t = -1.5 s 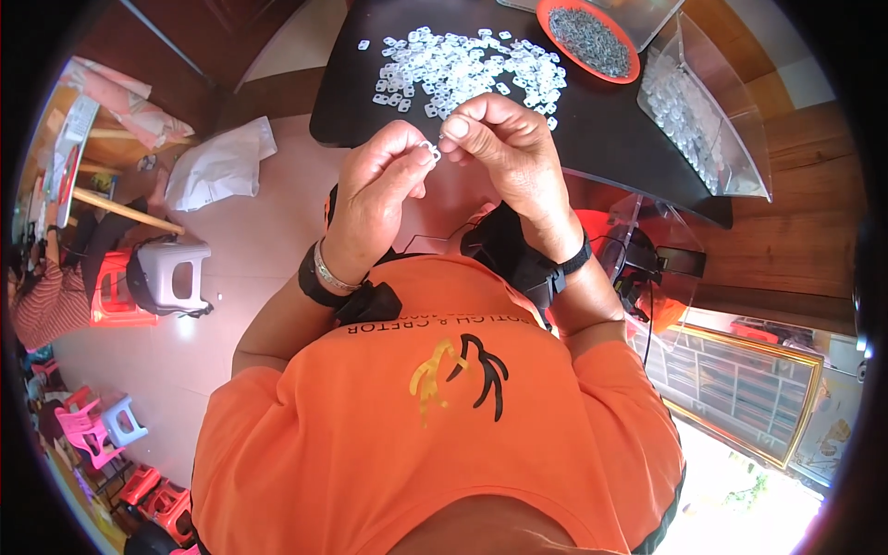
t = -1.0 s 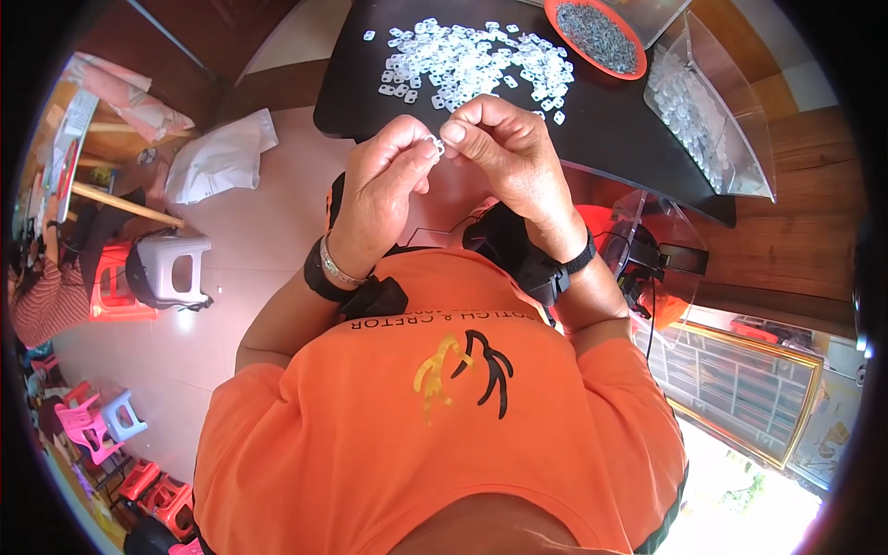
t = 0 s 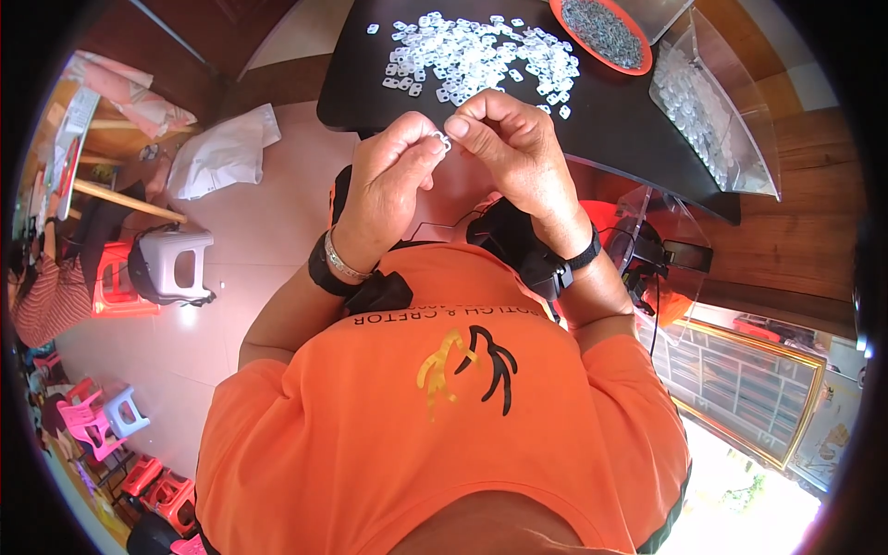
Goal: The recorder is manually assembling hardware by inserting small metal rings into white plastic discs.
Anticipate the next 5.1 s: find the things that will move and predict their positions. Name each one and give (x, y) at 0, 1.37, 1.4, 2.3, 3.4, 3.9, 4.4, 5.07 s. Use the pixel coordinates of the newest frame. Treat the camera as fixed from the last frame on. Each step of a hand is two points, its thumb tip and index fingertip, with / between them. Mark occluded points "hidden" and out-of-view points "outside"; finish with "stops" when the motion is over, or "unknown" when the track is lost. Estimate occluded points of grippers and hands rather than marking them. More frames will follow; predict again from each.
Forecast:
small white plastic ring piece: (443, 142) (434, 136) (434, 136) (424, 139) (427, 126) (440, 135) (441, 141) (440, 146)
small metal pin: (447, 135) (441, 128) (442, 128) (432, 130) (433, 115) (448, 126) (449, 135) (448, 140)
white two-hole plastic disc: hidden hidden hidden hidden (444, 139) (452, 133) stops
left hand: (437, 143)/(438, 156) (429, 132)/(433, 154) (429, 132)/(433, 154) (415, 135)/(420, 156) (414, 124)/(432, 141) (426, 131)/(438, 149) (439, 139)/(435, 160) (437, 146)/(433, 164)
right hand: (451, 125)/(455, 134) (573, 69)/(574, 64) (577, 65)/(578, 61) (563, 53)/(559, 46) (458, 149)/(447, 128) (464, 133)/(459, 130) (473, 123)/(462, 114) (472, 131)/(462, 121)

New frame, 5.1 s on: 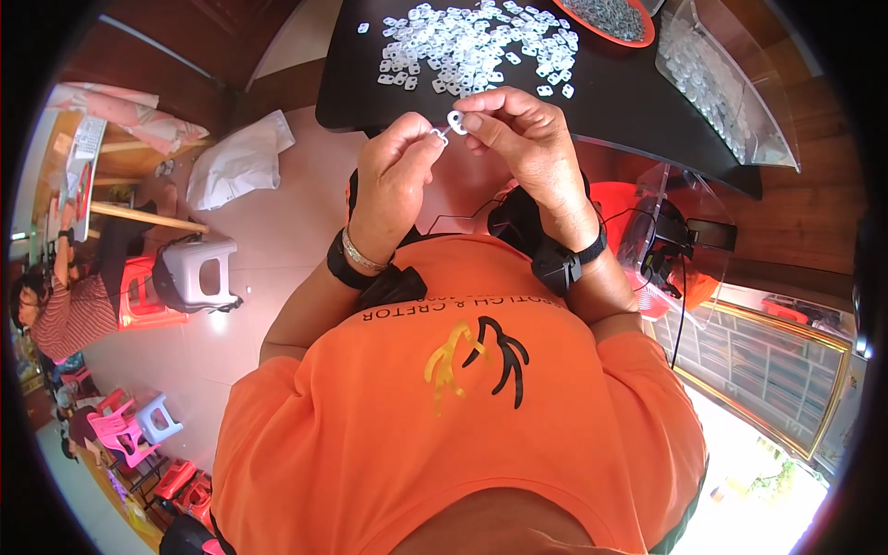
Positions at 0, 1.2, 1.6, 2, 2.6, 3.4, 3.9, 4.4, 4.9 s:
white two-hole plastic disc: (457, 122) (444, 124) (447, 133) (449, 132) (447, 136) stops
left hand: (436, 138)/(434, 156) (430, 131)/(443, 145) (429, 131)/(449, 143) (436, 134)/(456, 144) (435, 132)/(442, 153) (427, 130)/(444, 144) (428, 132)/(443, 148) stops
right hand: (470, 119)/(459, 110) (448, 142)/(444, 120) (455, 151)/(445, 123) (457, 152)/(445, 123) (457, 152)/(440, 131) (450, 146)/(443, 121) (453, 149)/(446, 123) (450, 147)/(445, 123) (440, 155)/(443, 129)

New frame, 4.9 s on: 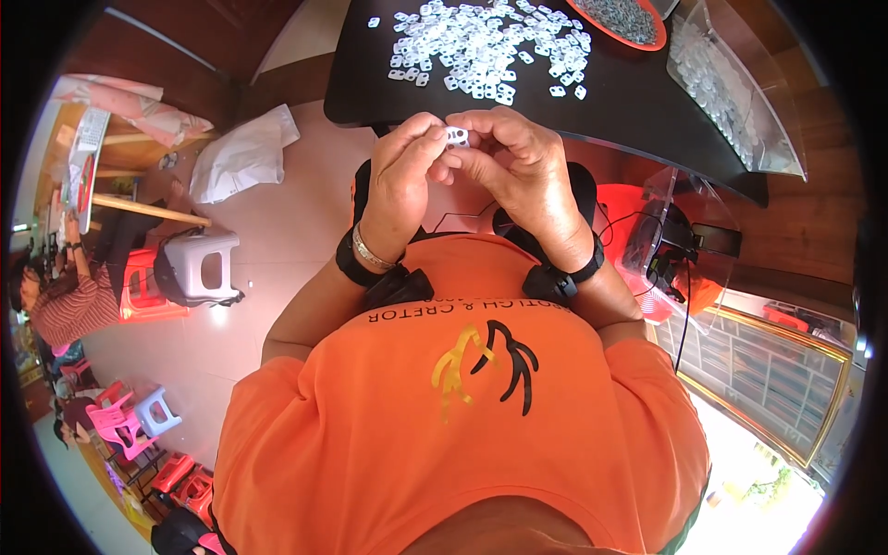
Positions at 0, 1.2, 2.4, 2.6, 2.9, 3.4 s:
pile of white plastic discs: (484, 46) (484, 46) (484, 46) (484, 46) (464, 46) (477, 46)
left hand: (436, 127)/(451, 150) (439, 143)/(445, 168) (379, 133)/(385, 162) (374, 137)/(381, 165) (377, 138)/(385, 167) (284, 136)/(298, 140)

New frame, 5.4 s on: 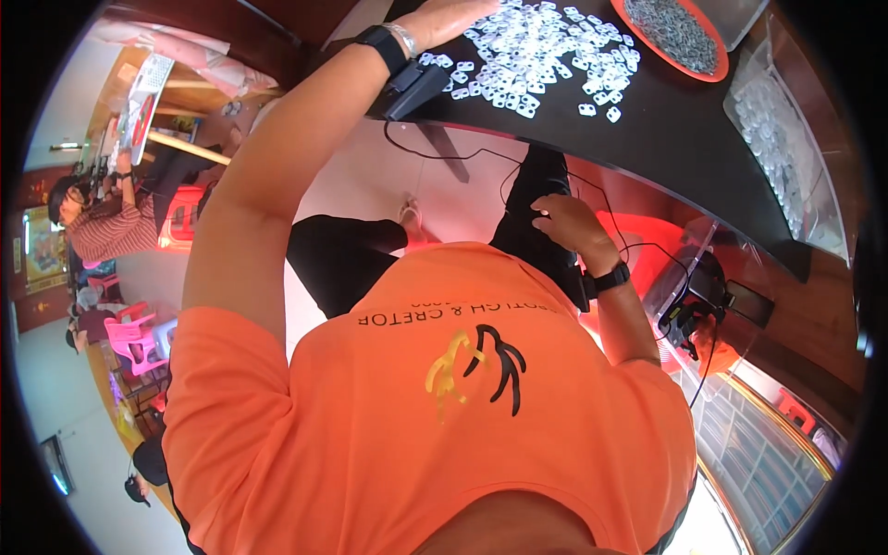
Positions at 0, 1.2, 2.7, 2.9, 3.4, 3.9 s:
left hand: (477, 2)/(482, 12) outside (435, 100)/(443, 113) (468, 145)/(479, 164) (503, 154)/(517, 172) (489, 145)/(501, 157)
right hand: (537, 222)/(534, 206) (566, 194)/(565, 179) (531, 147)/(531, 122) (534, 153)/(532, 129) (527, 157)/(523, 147) (504, 158)/(496, 142)

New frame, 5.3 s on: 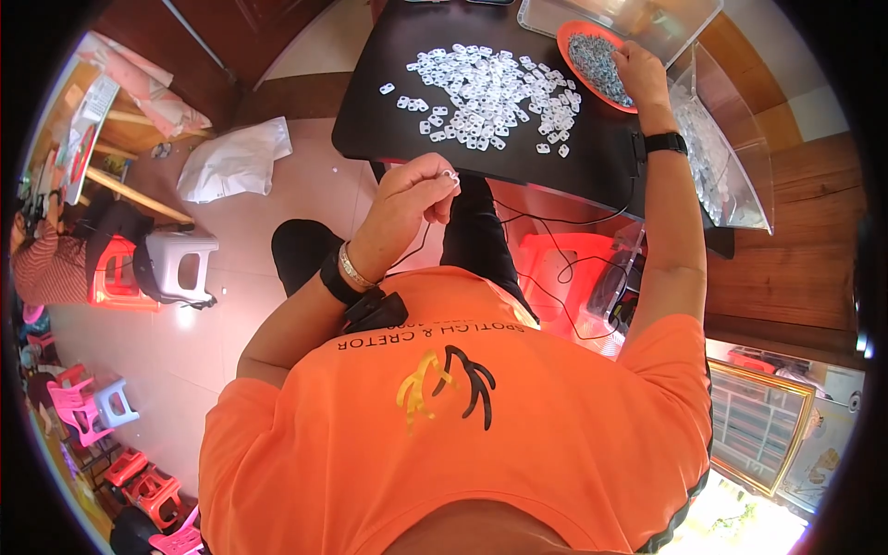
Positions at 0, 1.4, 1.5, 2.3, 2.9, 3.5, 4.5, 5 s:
small white plastic ring piece: (452, 176) (441, 173) (441, 173) (418, 172) (400, 177) (410, 153) (390, 149) (399, 161)
small metal pin: hidden (447, 167) (447, 168) (425, 163) (406, 168) (415, 145) (397, 143) (404, 153)
white two-hole plastic disc: hidden hidden hidden hidden hidden (479, 38) (406, 145) (410, 142)
left hand: (449, 178)/(450, 196) (438, 176)/(435, 193) (439, 177)/(435, 195) (416, 173)/(416, 193) (395, 180)/(395, 200) (406, 155)/(412, 174) (385, 147)/(400, 168) (393, 159)/(396, 182)
right hand: (617, 54)/(620, 53) (453, 161)/(456, 167) (453, 163)/(457, 168) (482, 39)/(486, 36) (466, 43)/(472, 39) (484, 43)/(483, 34) (420, 144)/(411, 130) (423, 138)/(412, 128)

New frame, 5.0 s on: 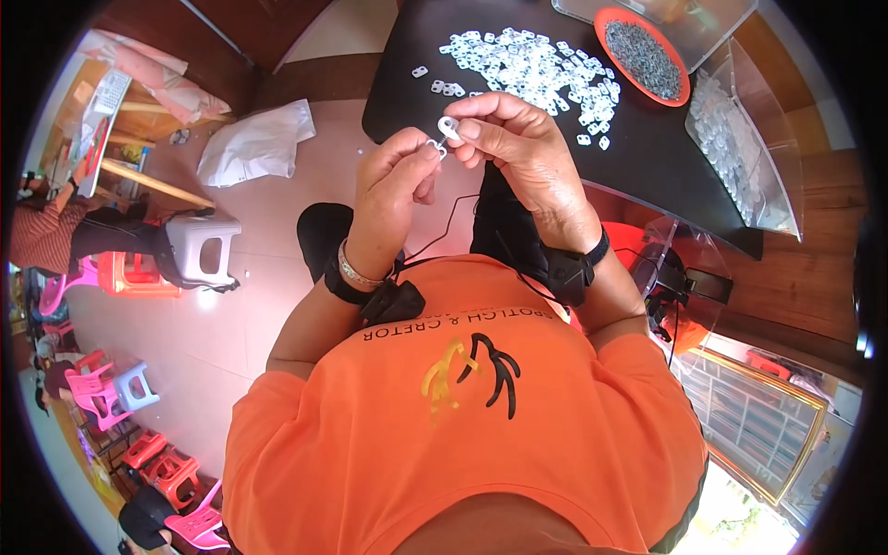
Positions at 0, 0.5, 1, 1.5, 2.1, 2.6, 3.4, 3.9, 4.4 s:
white two-hole plastic disc: (450, 129) (441, 142) (453, 134) (446, 143) (445, 151) (447, 159) (479, 144) hidden hidden
left hand: (431, 147)/(434, 171) (435, 149)/(435, 176) (437, 152)/(436, 176) (437, 155)/(439, 175) (432, 150)/(448, 166) (431, 150)/(444, 168) (432, 150)/(450, 165) (255, 170)/(276, 175) (233, 195)/(243, 194)
right hand: (464, 125)/(450, 114) (457, 146)/(447, 130) (467, 133)/(455, 122) (460, 147)/(450, 133) (448, 172)/(446, 144) (443, 170)/(441, 145) (492, 151)/(491, 126) (781, 90)/(781, 80) (517, 174)/(506, 165)

